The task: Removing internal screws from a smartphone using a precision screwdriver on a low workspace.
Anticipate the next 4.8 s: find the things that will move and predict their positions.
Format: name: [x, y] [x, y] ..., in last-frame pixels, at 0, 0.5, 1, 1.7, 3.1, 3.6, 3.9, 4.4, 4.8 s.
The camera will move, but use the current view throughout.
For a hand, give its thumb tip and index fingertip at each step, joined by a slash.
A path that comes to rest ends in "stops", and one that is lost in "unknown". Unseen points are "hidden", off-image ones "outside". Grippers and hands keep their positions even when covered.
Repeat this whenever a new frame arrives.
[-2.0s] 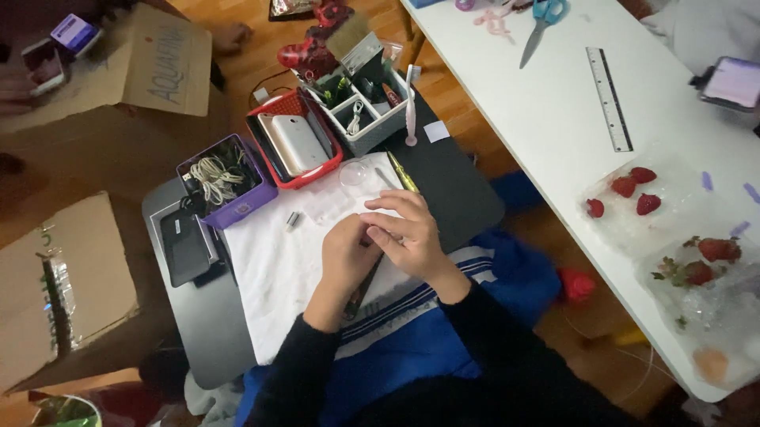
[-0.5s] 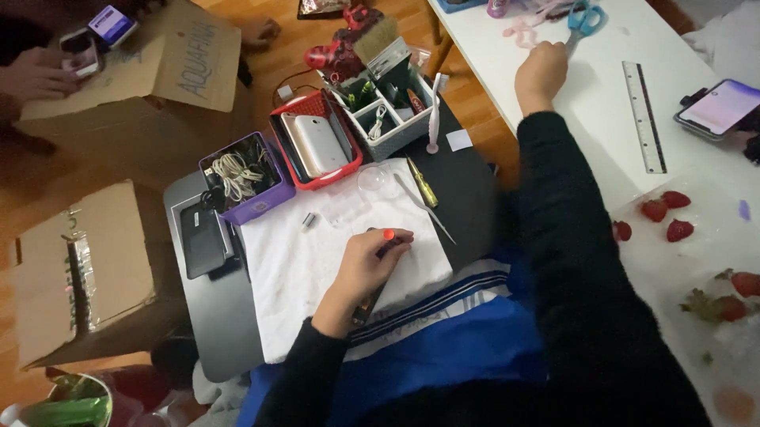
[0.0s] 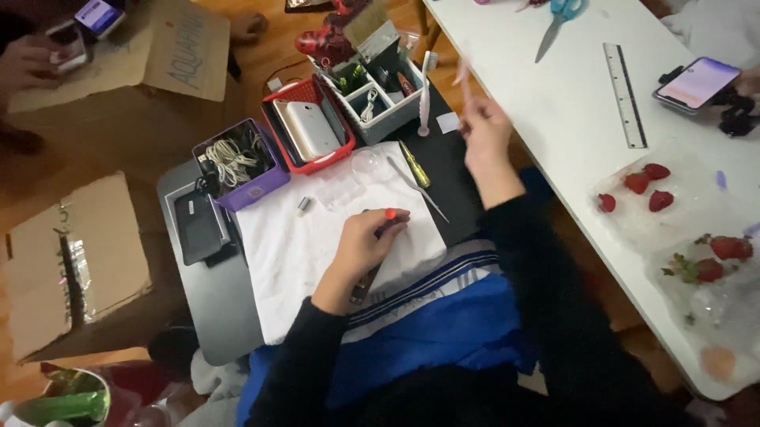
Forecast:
red precision screwdriver: [387, 219] [386, 218] [388, 220] [385, 222] [393, 215] [395, 202] [401, 210] [411, 227] [408, 214]
opened black smartphone with orange flex cables: [363, 282] [363, 282] [363, 282] [363, 282] [363, 282] [363, 282] [363, 282] [371, 263] [372, 260]
small pink plastic piece: [464, 81] [436, 112] [432, 113] [471, 91] [543, 65] stops
pink and white toothbrush: [425, 96] [425, 96] [425, 96] [425, 96] [440, 105] [432, 108] stops
left hand: [403, 225]/[408, 215] [404, 226]/[407, 218] [405, 226]/[409, 216] [403, 230]/[407, 220] [407, 225]/[400, 226] [404, 220]/[401, 219] [409, 223]/[401, 218] [384, 267]/[357, 226] [386, 284]/[357, 234]
right hand: [469, 99]/[469, 105] [444, 123]/[441, 122] [440, 125]/[438, 125] [472, 105]/[470, 109] [431, 120]/[434, 108] [375, 213]/[386, 192] [378, 207]/[375, 194] [384, 216]/[388, 190] [393, 210]/[397, 179]

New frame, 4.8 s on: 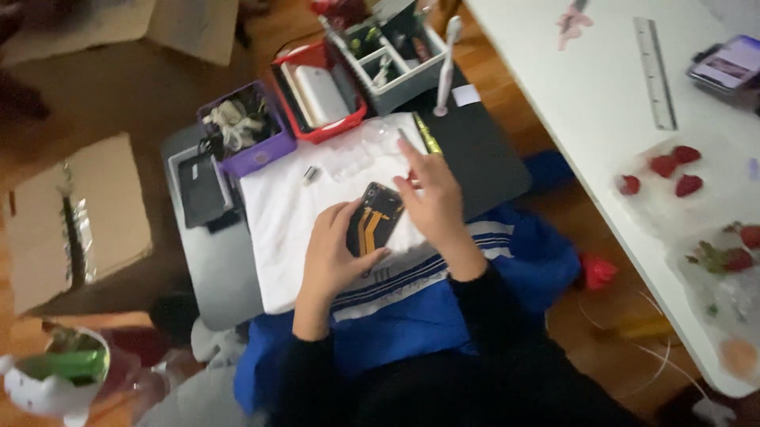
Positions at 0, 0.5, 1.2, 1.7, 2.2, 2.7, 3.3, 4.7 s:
red precision screwdriver: [413, 180] [414, 168] [451, 160] [445, 166] [442, 167] [441, 168] [438, 170] [398, 187]
opened black smartphone with orange flex cables: [373, 223] [356, 222] [332, 243] [332, 243] [332, 243] [332, 243] [332, 243] [327, 216]
left hand: [387, 253]/[359, 200] [380, 248]/[360, 203] [396, 211]/[401, 203] [392, 203]/[394, 193] [329, 185]/[328, 186] [331, 179]/[328, 168] [342, 205]/[328, 185] [378, 251]/[348, 209]
right hand: [398, 176]/[404, 141] [405, 173]/[421, 132] [444, 160]/[481, 132] [437, 165]/[471, 132] [436, 166]/[467, 132] [433, 168]/[463, 133] [434, 166]/[457, 136] [396, 194]/[404, 164]

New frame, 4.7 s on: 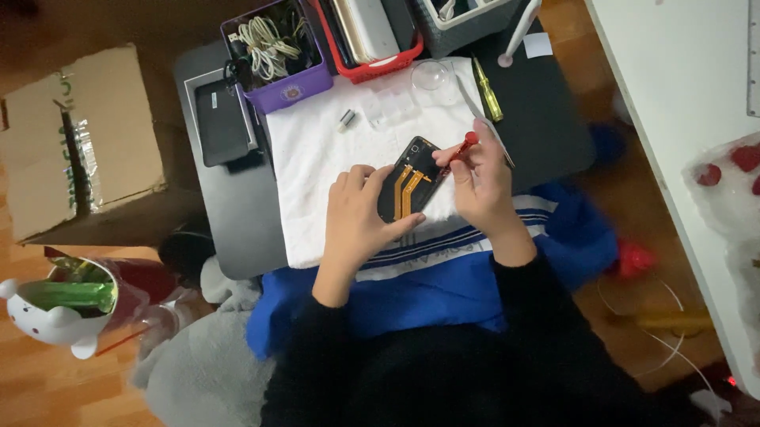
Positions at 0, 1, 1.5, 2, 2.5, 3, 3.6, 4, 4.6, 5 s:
red precision screwdriver: [460, 152] [449, 166] [455, 160] [451, 157] [436, 146] [433, 147] [441, 155] [438, 154] [455, 142] [459, 143]
left hand: [421, 219]/[392, 169] [421, 219]/[394, 167] [419, 218]/[392, 167] [419, 221]/[391, 170] [418, 220]/[391, 171] [420, 218]/[390, 173] [408, 210]/[382, 169] [419, 199]/[410, 171] [433, 191]/[429, 178] [430, 181]/[427, 180]
right hand: [455, 159]/[472, 125] [439, 168]/[447, 158] [457, 155]/[450, 148] [462, 142]/[451, 126] [432, 124]/[419, 118] [424, 152]/[422, 138] [441, 136]/[424, 129] [435, 140]/[421, 131] [469, 122]/[459, 103] [474, 122]/[465, 104]

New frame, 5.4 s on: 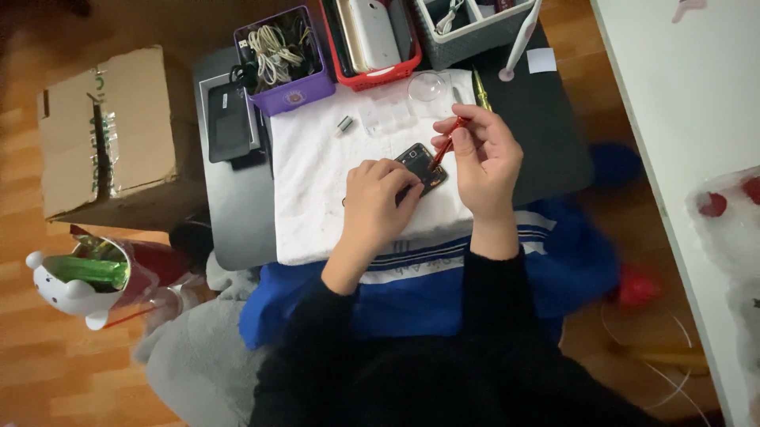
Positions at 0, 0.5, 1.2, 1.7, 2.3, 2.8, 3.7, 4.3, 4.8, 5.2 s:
red precision screwdriver: [445, 146] [453, 139] [458, 147] [466, 151] [479, 142] [465, 140] [431, 148] [432, 141] stops
opened black smartphone with orange flex cables: [405, 178] [395, 191] [402, 204] [425, 202] [396, 188] stops
left hand: [419, 189]/[415, 186] [365, 134]/[367, 122] [389, 264]/[386, 228] [436, 256]/[450, 238] [440, 228]/[431, 185] [439, 231]/[425, 183] stops
right hand: [460, 127]/[454, 110] [471, 122]/[467, 105] [475, 124]/[474, 103] [483, 129]/[486, 107] [503, 126]/[513, 104] [487, 126]/[498, 103] [412, 133]/[425, 117] [430, 127]/[422, 115] [436, 122]/[418, 112] [442, 121]/[424, 110]

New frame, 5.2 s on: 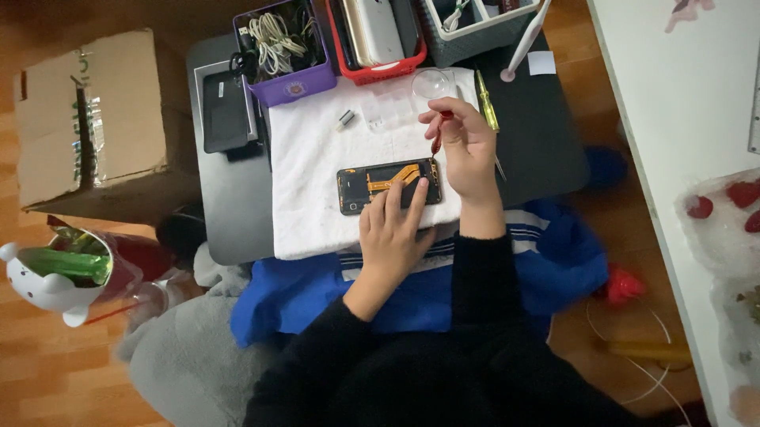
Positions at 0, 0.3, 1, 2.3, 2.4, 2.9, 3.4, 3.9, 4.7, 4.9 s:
red precision screwdriver: [438, 135] [442, 125] [438, 135] [445, 130] [445, 122] [443, 128] [444, 130] [446, 122] [444, 125] [442, 133]
right hand: [448, 118]/[430, 106] [423, 124]/[427, 105] [449, 118]/[431, 101] [459, 115]/[442, 92] [444, 118]/[438, 91] [438, 119]/[437, 92] [457, 117]/[443, 90] [431, 122]/[438, 91] [432, 122]/[431, 95] [452, 117]/[438, 91]

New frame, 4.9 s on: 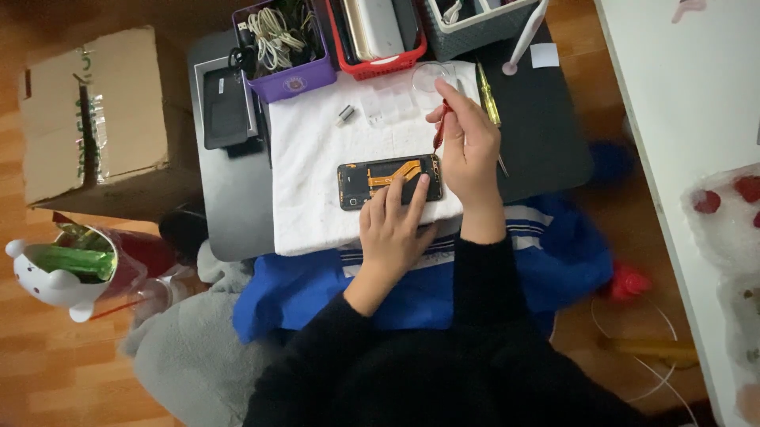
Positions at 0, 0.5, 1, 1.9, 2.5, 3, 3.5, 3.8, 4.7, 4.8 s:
red precision screwdriver: [441, 127] [439, 120] [439, 134] [450, 129] [467, 121] [471, 118] [448, 133] [440, 133] [426, 140] [422, 126]
left hand: [436, 221]/[426, 178] [436, 223]/[427, 180] [434, 222]/[427, 180] [448, 226]/[416, 181] [432, 155]/[425, 160] [380, 127]/[380, 125] [412, 204]/[396, 161] [399, 206]/[379, 158] stops
right hand: [451, 111]/[436, 85] [427, 119]/[428, 91] [444, 114]/[432, 91] [460, 110]/[455, 82] [488, 102]/[491, 75] [497, 102]/[501, 73] [464, 110]/[457, 86] [452, 113]/[443, 91] [420, 126]/[410, 113] [415, 127]/[407, 108]

